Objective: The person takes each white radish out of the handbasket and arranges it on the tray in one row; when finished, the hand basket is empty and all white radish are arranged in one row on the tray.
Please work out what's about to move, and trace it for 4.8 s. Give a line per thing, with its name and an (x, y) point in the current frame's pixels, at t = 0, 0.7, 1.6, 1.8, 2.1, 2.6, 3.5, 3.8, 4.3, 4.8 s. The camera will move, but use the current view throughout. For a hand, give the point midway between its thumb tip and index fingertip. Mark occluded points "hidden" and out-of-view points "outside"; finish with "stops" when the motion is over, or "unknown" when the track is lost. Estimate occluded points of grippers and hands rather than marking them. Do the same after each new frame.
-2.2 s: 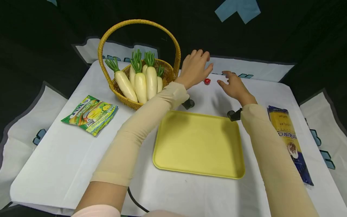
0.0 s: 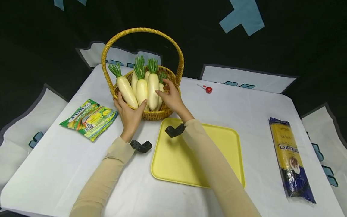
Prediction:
white radish with green top: (153, 89) (153, 89) (154, 89) (154, 87) (155, 86) (160, 83) (175, 100) (182, 117) (177, 141) (166, 148)
right hand: (156, 85) (149, 86) (151, 85) (153, 84) (154, 83) (160, 80) (176, 97) (184, 114) (178, 137) (165, 143)

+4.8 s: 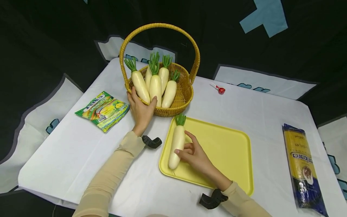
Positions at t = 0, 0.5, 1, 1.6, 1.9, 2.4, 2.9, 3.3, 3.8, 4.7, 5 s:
right hand: (176, 140) (176, 141) (181, 131) (184, 103) (181, 90) (177, 80) (174, 82) (172, 85) (164, 91) stops

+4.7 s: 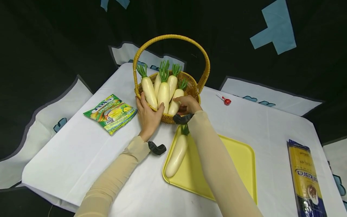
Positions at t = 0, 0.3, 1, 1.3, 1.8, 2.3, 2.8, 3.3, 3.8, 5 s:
white radish with green top: (176, 101) (177, 100) (185, 92) (200, 110) (201, 142) (195, 155) (190, 159) stops
right hand: (171, 102) (171, 99) (181, 90) (196, 106) (198, 137) (191, 150) (189, 151) (190, 151) (194, 142) (172, 90)

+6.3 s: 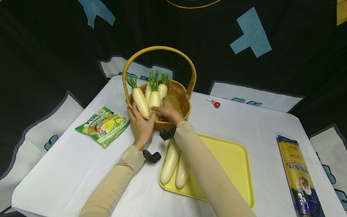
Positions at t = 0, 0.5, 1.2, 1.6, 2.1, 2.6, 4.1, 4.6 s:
white radish with green top: (155, 103) (156, 103) (163, 97) (177, 99) (207, 133) (208, 161) (206, 170) (203, 174)
right hand: (154, 102) (152, 103) (161, 93) (173, 95) (200, 128) (200, 154) (199, 159) (197, 153)

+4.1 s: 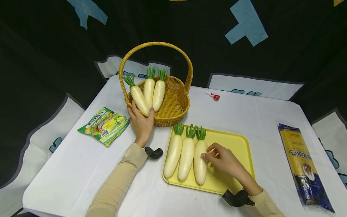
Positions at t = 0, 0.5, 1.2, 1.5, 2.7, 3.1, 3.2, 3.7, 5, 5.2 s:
white radish with green top: (139, 99) (139, 99) (139, 99) (139, 99) (139, 99) (138, 99) (138, 99) (138, 98) (154, 91) (157, 91)
right hand: (200, 153) (197, 146) (181, 109) (170, 92) (137, 96) (136, 99) (136, 99) (136, 99) (153, 89) (156, 89)

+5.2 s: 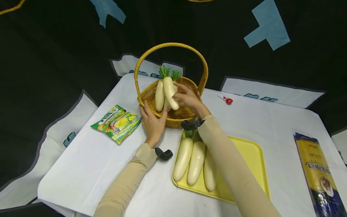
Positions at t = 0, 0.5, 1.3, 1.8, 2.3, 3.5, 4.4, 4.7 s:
white radish with green top: (170, 92) (187, 103) (234, 155) (230, 170) (225, 170) (228, 144) stops
right hand: (169, 90) (188, 101) (236, 152) (230, 166) (226, 167) (209, 112) (174, 91) (172, 93)

